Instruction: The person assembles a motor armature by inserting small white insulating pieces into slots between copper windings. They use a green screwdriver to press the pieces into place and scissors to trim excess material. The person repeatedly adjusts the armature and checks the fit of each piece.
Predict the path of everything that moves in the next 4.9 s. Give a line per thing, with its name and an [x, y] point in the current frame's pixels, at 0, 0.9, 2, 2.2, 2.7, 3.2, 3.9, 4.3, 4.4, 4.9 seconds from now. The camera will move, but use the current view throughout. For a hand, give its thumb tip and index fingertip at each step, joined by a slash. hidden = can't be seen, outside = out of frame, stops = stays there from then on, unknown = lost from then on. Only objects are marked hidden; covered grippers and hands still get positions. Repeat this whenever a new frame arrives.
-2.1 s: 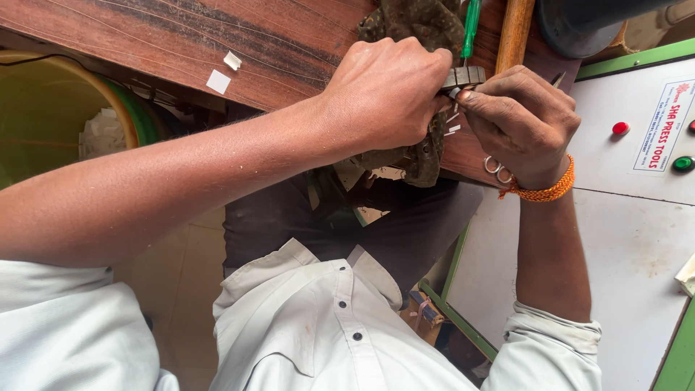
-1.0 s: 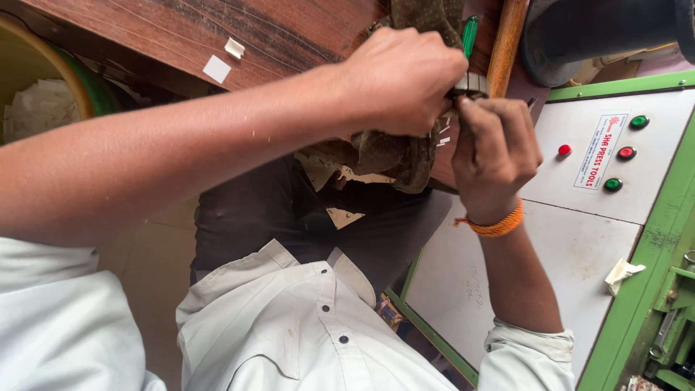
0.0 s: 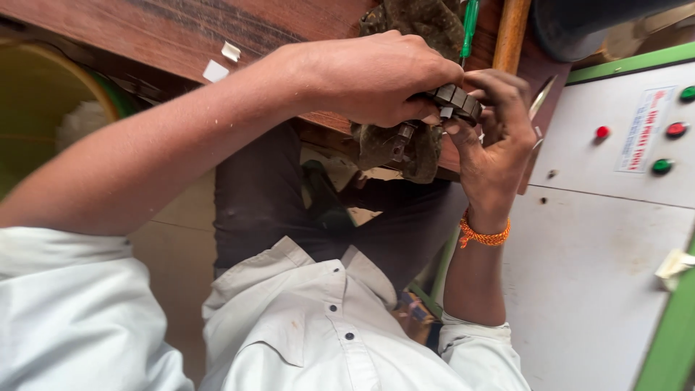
motor armature with copper windings: [452, 101] [401, 114] [402, 102] [397, 110] [403, 63] [414, 64] [419, 90] [406, 141] [407, 143] [392, 152]
small white insulating piece: [446, 112] [402, 125] hidden hidden hidden hidden hidden hidden hidden hidden
left hand: [430, 115]/[443, 89] [398, 137]/[401, 89] [401, 115]/[417, 81] [392, 124]/[403, 96] [400, 82]/[408, 38] [405, 85]/[415, 29] [405, 109]/[419, 67] [394, 162]/[407, 117] [396, 164]/[398, 122] [388, 171]/[382, 147]
right hand: [443, 124]/[474, 76] [400, 132]/[421, 95] [409, 107]/[424, 69] [401, 119]/[415, 81] [413, 78]/[436, 48] [409, 87]/[430, 67] [429, 123]/[468, 85] [405, 150]/[437, 120] [402, 161]/[433, 127] [397, 170]/[418, 157]

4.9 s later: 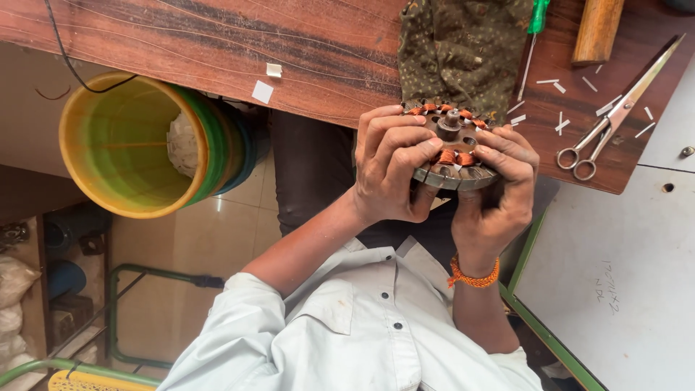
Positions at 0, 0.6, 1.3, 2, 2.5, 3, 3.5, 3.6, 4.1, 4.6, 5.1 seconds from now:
motor armature with copper windings: [448, 147] [439, 140] [457, 126] [469, 102] [473, 129] [470, 143] [469, 132] [469, 125] [472, 129] [460, 135] [459, 132]
green screwdriver: [536, 24] [536, 24] [529, 129] [524, 195] [487, 203] [476, 211] [478, 203] [467, 197] [487, 214] [559, 220] [663, 306]
left hand: [445, 166]/[436, 142] [430, 161]/[415, 129] [455, 147]/[433, 114] [457, 121]/[462, 78] [460, 160]/[468, 130] [462, 184]/[472, 158] [456, 170]/[468, 148] [457, 160]/[464, 133] [455, 165]/[473, 130] [430, 170]/[450, 137] [420, 157]/[444, 136]
right hand: [454, 166]/[480, 150] [500, 189]/[497, 139] unknown

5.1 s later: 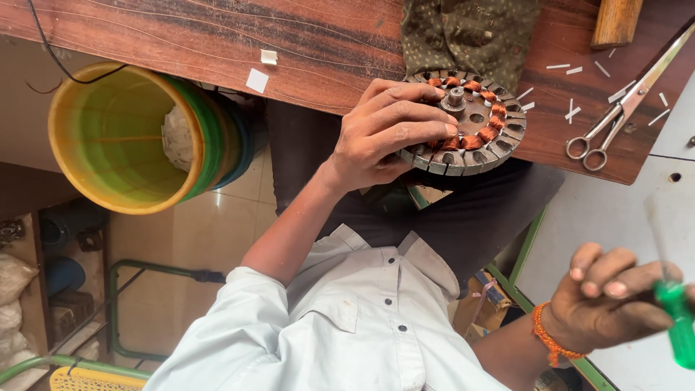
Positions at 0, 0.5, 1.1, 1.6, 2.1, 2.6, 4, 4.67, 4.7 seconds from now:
motor armature with copper windings: [463, 122] [462, 119] [470, 118] [474, 121] [468, 119] [472, 112] [476, 99] [517, 42] [516, 43]
green screwdriver: [673, 299] [636, 250] [598, 208] [606, 203] [583, 189] [575, 183] [646, 170] [679, 156] [678, 152]
left hand: [422, 148]/[448, 126] [432, 148]/[448, 126] [432, 148]/[452, 121] [422, 160]/[495, 118] [420, 146]/[494, 111] [441, 140]/[502, 96] [459, 130]/[517, 44] [504, 56]/outside [501, 58]/outside
right hand: [639, 315]/[669, 287] [641, 245]/[659, 225] [565, 192]/outside [563, 192]/outside [549, 177]/[654, 191] [561, 177]/[633, 168] [626, 172]/outside [665, 154]/outside [665, 150]/outside

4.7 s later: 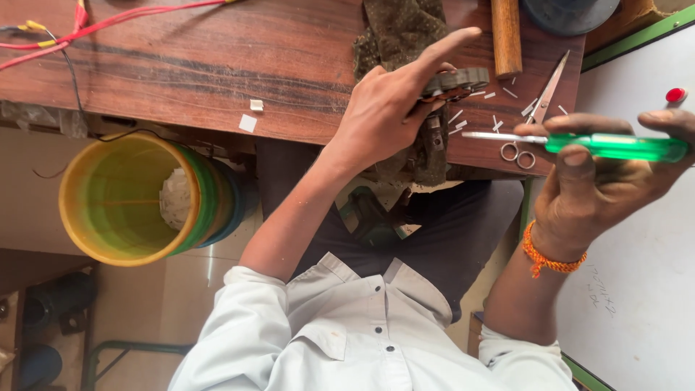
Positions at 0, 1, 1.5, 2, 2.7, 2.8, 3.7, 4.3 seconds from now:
motor armature with copper windings: [448, 85] [446, 106] [435, 104] [427, 105] [426, 101] [425, 102] [408, 85] [408, 89]
green screwdriver: [584, 143] [544, 79] [533, 124] [550, 112] [517, 131] [518, 135] [466, 57] [466, 57]
left hand: [442, 99]/[464, 31] [451, 124]/[468, 79] [433, 123]/[441, 90] [420, 122]/[429, 89] [420, 117]/[428, 77] [423, 117]/[430, 76] [397, 104]/[404, 57] [411, 106]/[419, 60]
right hand: [575, 143]/[654, 118] [523, 101]/[598, 44] [529, 133]/[630, 111] [544, 117]/[645, 93] [499, 127]/[586, 121] [504, 128]/[591, 125] [451, 90]/[467, 72] [428, 97]/[429, 93]

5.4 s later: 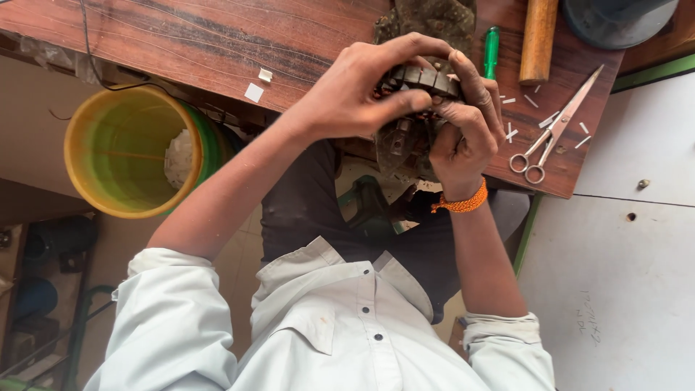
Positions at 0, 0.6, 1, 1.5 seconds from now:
motor armature with copper windings: [421, 85] [437, 99] [436, 109] [451, 106]
left hand: [423, 105]/[444, 53] [427, 115]/[430, 82] [423, 126]/[429, 89] [425, 117]/[417, 96]
right hand: [446, 96]/[437, 103] [455, 121]/[454, 113] [438, 122]/[436, 91] [456, 124]/[446, 95]

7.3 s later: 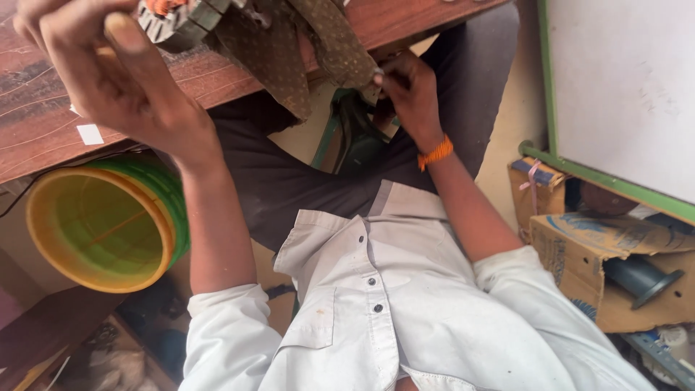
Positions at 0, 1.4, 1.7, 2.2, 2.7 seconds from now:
motor armature with copper windings: [182, 15] outside stops
steel scissors: hidden outside [533, 34] [465, 112] [463, 109]
small white insulating piece: [378, 74] hidden [409, 91] [443, 61] [442, 67]
left hand: outside [420, 127]/[417, 128] [402, 87]/[411, 71] [440, 55]/[441, 44] [438, 52]/[439, 57]
right hand: [360, 55]/[369, 54] [490, 4]/outside [498, 69]/[509, 28] [445, 205]/[426, 147] [447, 208]/[428, 153]

